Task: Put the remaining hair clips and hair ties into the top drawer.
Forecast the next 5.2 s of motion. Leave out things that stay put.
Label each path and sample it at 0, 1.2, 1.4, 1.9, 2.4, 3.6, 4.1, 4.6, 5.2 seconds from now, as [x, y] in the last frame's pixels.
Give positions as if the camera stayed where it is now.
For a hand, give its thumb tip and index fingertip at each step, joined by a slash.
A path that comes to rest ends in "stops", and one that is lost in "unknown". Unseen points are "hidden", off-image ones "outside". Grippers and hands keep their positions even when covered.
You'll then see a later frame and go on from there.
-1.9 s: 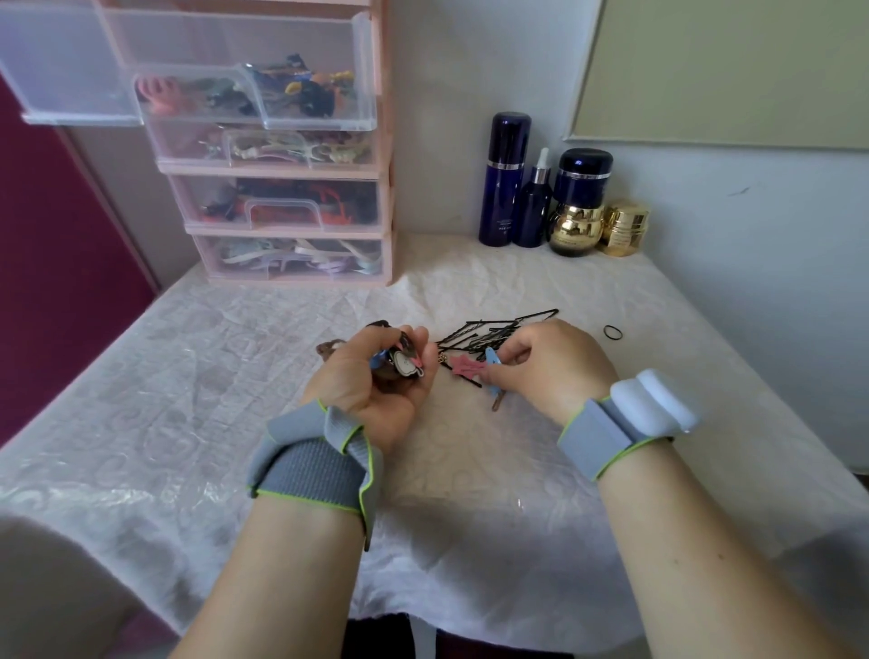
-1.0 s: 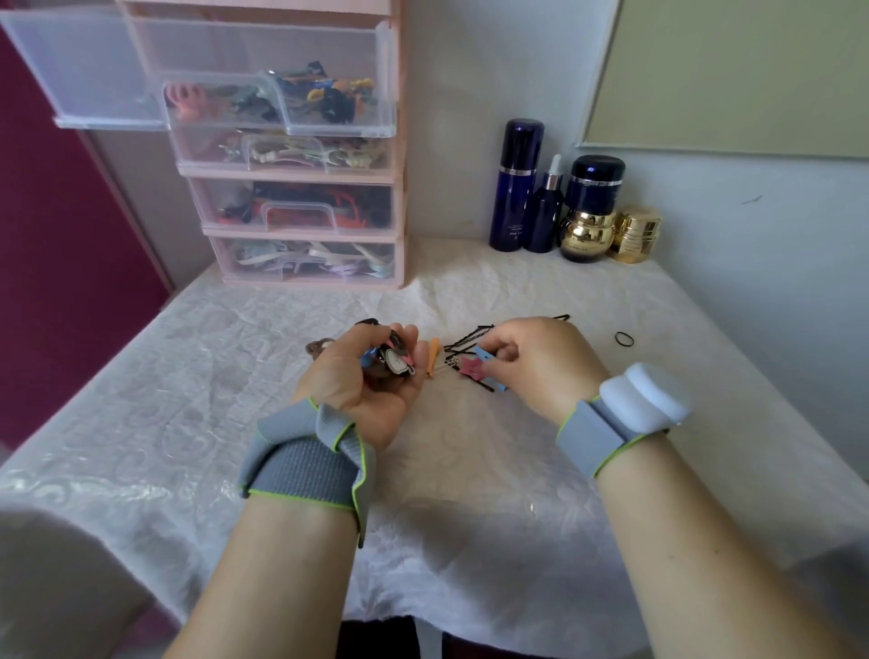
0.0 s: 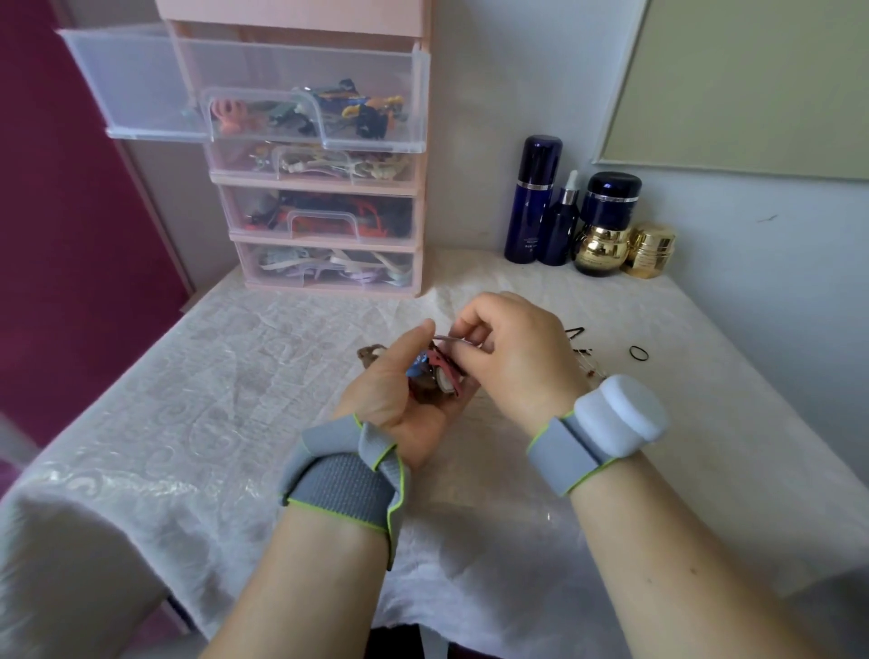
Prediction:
bunch of colorful hair clips: [432, 376] [355, 367] [356, 365] [375, 351] [391, 307] outside outside stops
blue star hair clip: hidden [364, 350] [366, 351] [383, 342] [397, 311] hidden hidden [260, 18] [260, 18]
pink star hair clip: [444, 363] [377, 371] [378, 370] [394, 362] [415, 330] hidden hidden hidden hidden
orange hair clip: hidden [445, 350] [438, 349] [463, 316] [415, 251] outside hidden hidden hidden
clear plastic drawer: [269, 95] [269, 95] [269, 95] [269, 95] [269, 95] [269, 95] [269, 95] [269, 95] [273, 115]
left hand: [443, 321]/[455, 330] [367, 320]/[373, 314] [370, 319]/[375, 316] [387, 310]/[392, 309] [402, 279]/[412, 280] outside unknown
right hand: [445, 340]/[448, 337] [438, 352]/[455, 372] [436, 346]/[452, 372] [469, 326]/[467, 333] [420, 265]/[410, 269] outside outside outside [334, 74]/[316, 42]

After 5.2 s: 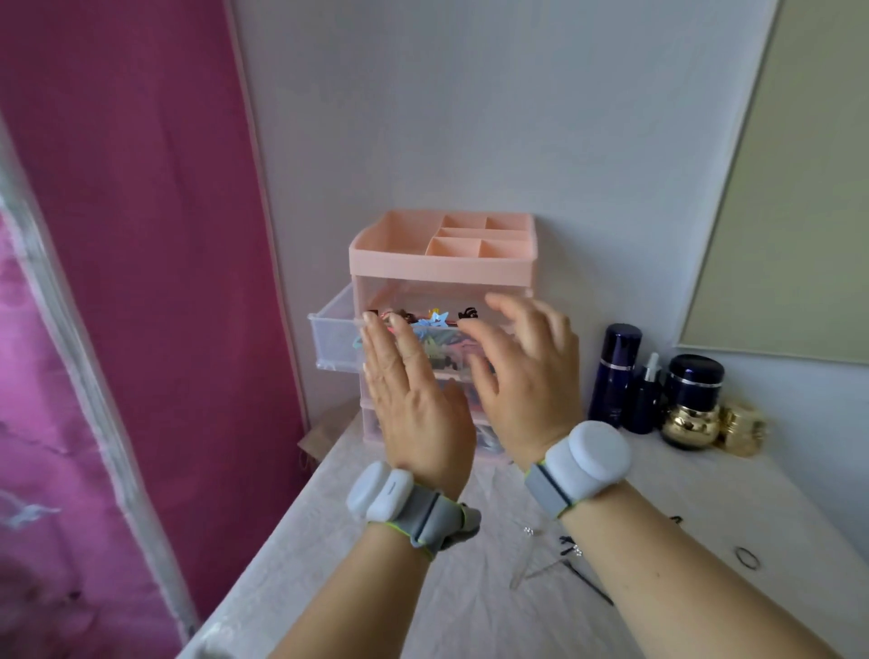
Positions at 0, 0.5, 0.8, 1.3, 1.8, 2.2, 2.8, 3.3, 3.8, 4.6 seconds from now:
clear plastic drawer: [421, 344] [427, 330] [440, 304] [431, 298] stops
bunch of silver jeweled hairpins: hidden hidden hidden hidden hidden hidden [572, 527] [571, 533] [610, 530] [641, 526]
left hand: [443, 379]/[392, 313] [428, 373]/[387, 304] [443, 373]/[440, 310] [445, 354]/[445, 310] [552, 498]/[562, 488] [533, 530]/[514, 518] [568, 526]/[565, 532] [563, 539]/[569, 542] [611, 551]/[627, 544] [653, 523]/[663, 518]
right hand: [479, 342]/[467, 321] [468, 363]/[461, 315] [491, 363]/[482, 333] [540, 356]/[517, 340] [639, 503]/[626, 502] [588, 541]/[565, 525] [596, 539]/[582, 537] [586, 559]/[578, 555] [612, 539]/[618, 535] [680, 572]/[693, 560]

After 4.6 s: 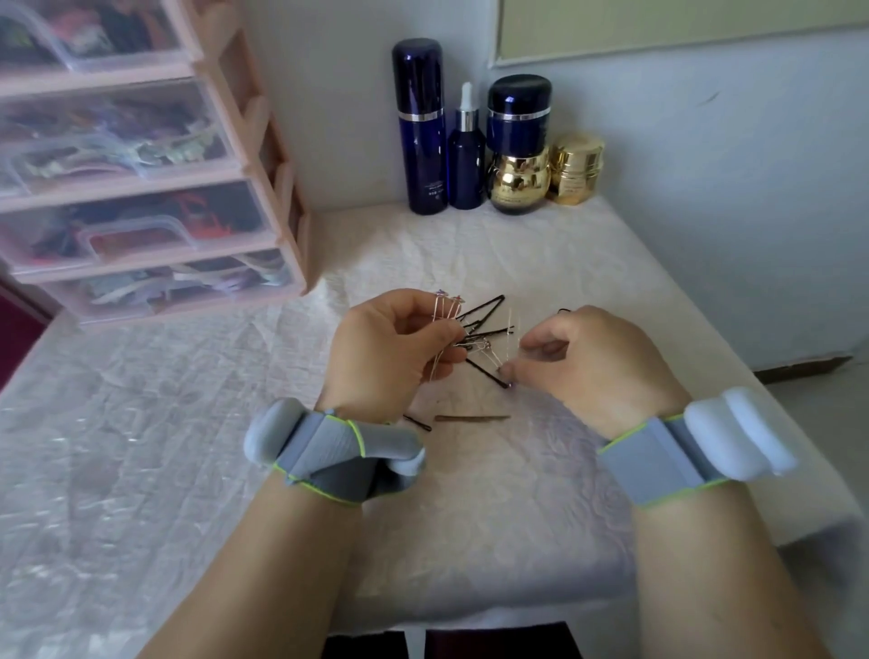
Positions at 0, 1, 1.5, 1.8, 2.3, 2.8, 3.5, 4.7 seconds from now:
bunch of silver jeweled hairpins: [443, 330] [409, 343] [405, 348] [413, 350] [423, 354] [421, 355] [404, 354] [374, 350]
left hand: [458, 321]/[464, 312] [423, 322]/[439, 315] [420, 329]/[434, 323] [428, 332]/[444, 325] [439, 336]/[456, 331] [439, 339]/[442, 333] [418, 331]/[421, 319] [382, 316]/[393, 310]
right hand: [494, 363]/[512, 342] [484, 355]/[472, 327] [508, 369]/[491, 360] [497, 362]/[499, 359] [490, 327]/[486, 323] [481, 312]/[468, 308] [505, 320]/[496, 327] [490, 321]/[475, 316]

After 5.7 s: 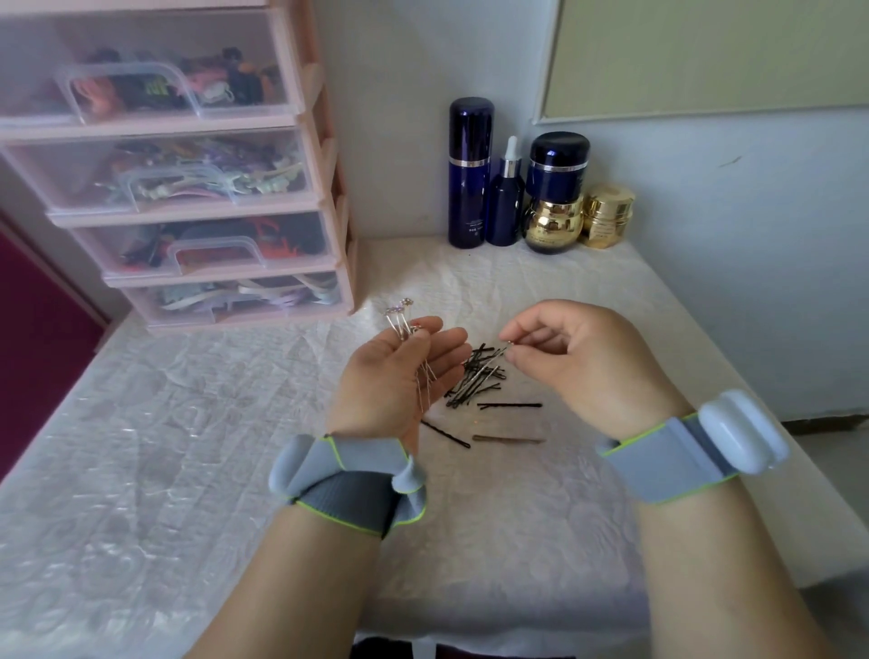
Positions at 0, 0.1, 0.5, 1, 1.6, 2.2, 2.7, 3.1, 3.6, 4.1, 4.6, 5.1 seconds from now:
bunch of silver jeweled hairpins: [414, 347] [432, 351] [449, 381] [435, 369] [436, 366] [437, 373] [434, 373] [462, 375] [434, 366] [421, 363] stops
left hand: [427, 328]/[448, 322] [445, 332]/[467, 327] [462, 344]/[482, 349] [447, 347]/[463, 342] [455, 341]/[469, 335] [457, 347]/[471, 341] [457, 346]/[470, 341] [480, 355]/[496, 349] [452, 359]/[473, 346] [432, 353]/[450, 342] [432, 351]/[451, 339] [439, 356]/[448, 350]
right hand: [498, 348]/[498, 341] [487, 349]/[483, 340] [493, 334]/[480, 306] [610, 339]/[598, 332] [589, 350]/[580, 347] [563, 337]/[544, 336] [556, 347]/[553, 349] [506, 341]/[503, 344] [439, 340]/[431, 346] [552, 345]/[526, 337] [528, 363]/[552, 379] [436, 359]/[444, 377]

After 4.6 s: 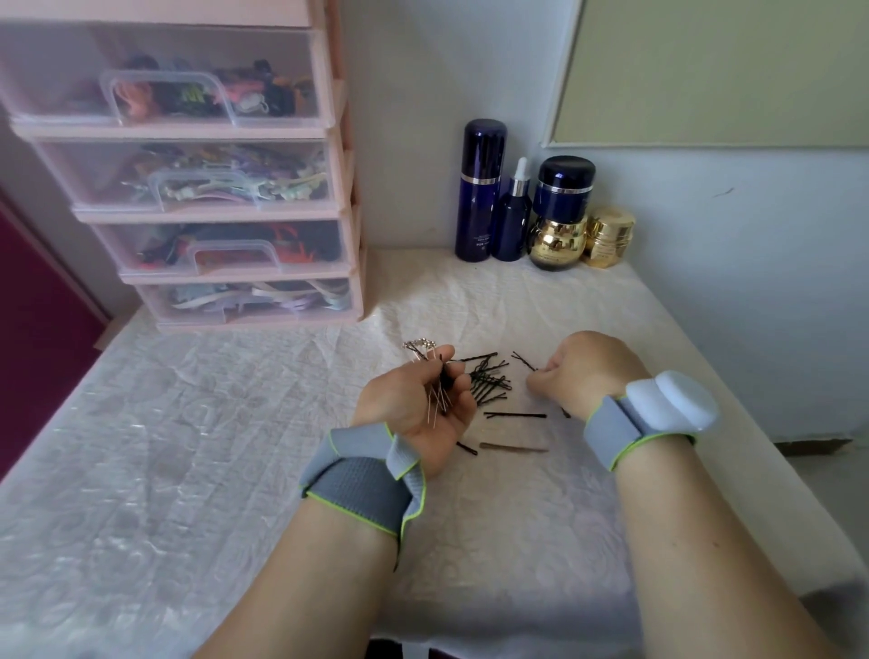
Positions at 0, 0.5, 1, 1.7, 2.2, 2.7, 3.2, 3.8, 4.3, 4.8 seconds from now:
bunch of silver jeweled hairpins: [429, 374] [426, 375] [393, 373] [380, 371] [379, 371] [396, 368] [372, 370] [342, 370] [330, 369] [325, 370]
bunch of black bobby pins: [489, 380] [489, 380] [489, 380] [489, 380] [415, 396] [434, 392] [415, 391] [389, 392] [381, 390] [380, 391]
left hand: [443, 359]/[462, 348] [450, 364]/[458, 359] [418, 364]/[430, 354] [408, 374]/[417, 359] [410, 373]/[418, 360] [426, 364]/[442, 359] [407, 367]/[416, 356] [377, 367]/[385, 355] [367, 367]/[374, 354] [363, 367]/[371, 354]
right hand: [532, 375]/[556, 391] [447, 367]/[454, 385] [506, 332]/[504, 343] [497, 362]/[479, 368] [488, 379]/[488, 384] [446, 367]/[447, 375] [499, 353]/[519, 377] [445, 347]/[457, 359] [433, 353]/[445, 374] [421, 359]/[429, 374]

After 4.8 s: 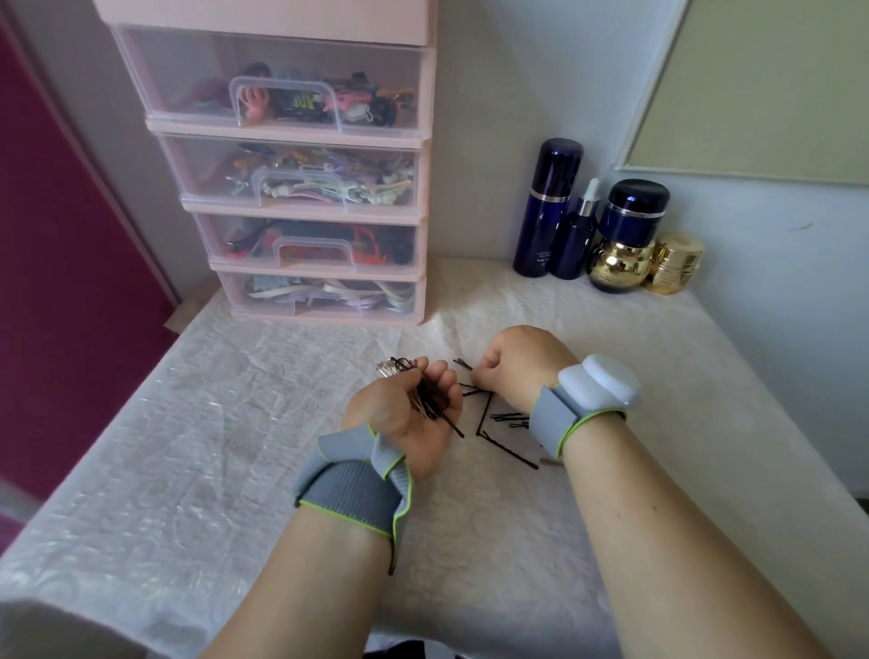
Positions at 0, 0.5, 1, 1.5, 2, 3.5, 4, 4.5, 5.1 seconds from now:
bunch of silver jeweled hairpins: [392, 370] [403, 367] [388, 372] [395, 372] [435, 373] [393, 369] [397, 374] [420, 381] [441, 402]
bunch of black bobby pins: [430, 395] [439, 389] [426, 398] [433, 400] [472, 405] [430, 397] [434, 402] [456, 411] [476, 431]
left hand: [427, 370]/[439, 359] [436, 360]/[457, 357] [426, 367]/[434, 361] [434, 370]/[441, 362] [471, 374]/[486, 369] [433, 372]/[441, 359] [436, 377]/[444, 365] [460, 381]/[471, 378] [486, 398]/[501, 406]
right hand: [479, 368]/[486, 384] [434, 353]/[448, 376] [447, 385]/[455, 386] [492, 365]/[498, 382] [473, 348]/[477, 353] [549, 382]/[550, 392] [493, 387]/[497, 393] [493, 368]/[502, 390] [542, 428]/[552, 441]

